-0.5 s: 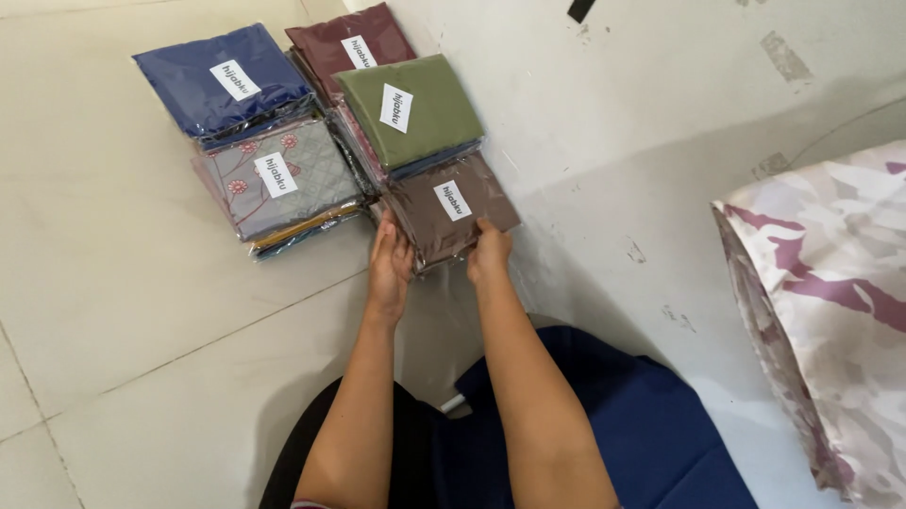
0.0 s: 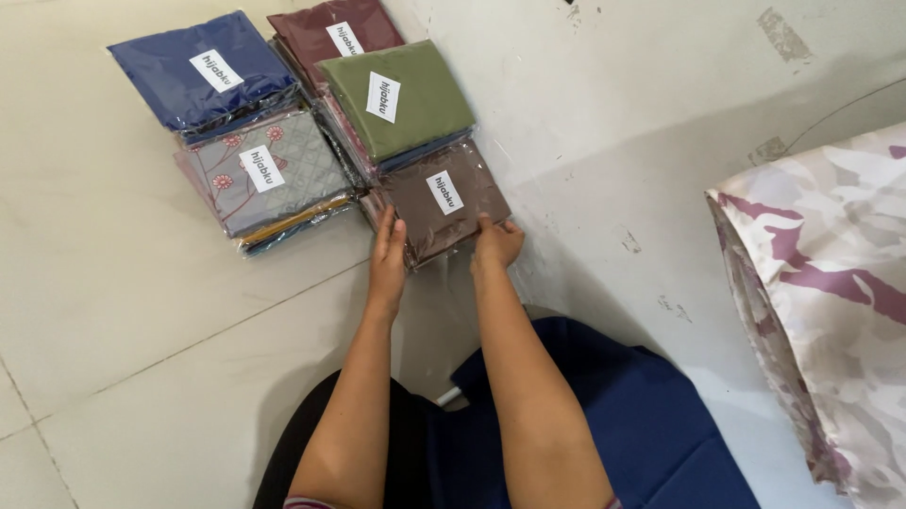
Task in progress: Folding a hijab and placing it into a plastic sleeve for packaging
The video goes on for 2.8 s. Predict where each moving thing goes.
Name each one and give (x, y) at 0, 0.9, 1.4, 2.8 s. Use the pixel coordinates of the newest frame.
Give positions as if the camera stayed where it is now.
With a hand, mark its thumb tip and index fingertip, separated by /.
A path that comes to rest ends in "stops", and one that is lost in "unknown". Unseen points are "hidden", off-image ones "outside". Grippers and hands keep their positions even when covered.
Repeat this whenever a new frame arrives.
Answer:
left hand: (400, 220)/(389, 205) (370, 217)/(375, 224) (453, 238)/(414, 210) (431, 237)/(381, 222)
right hand: (481, 213)/(506, 223) (482, 202)/(467, 212) (468, 203)/(462, 211) (464, 223)/(475, 215)

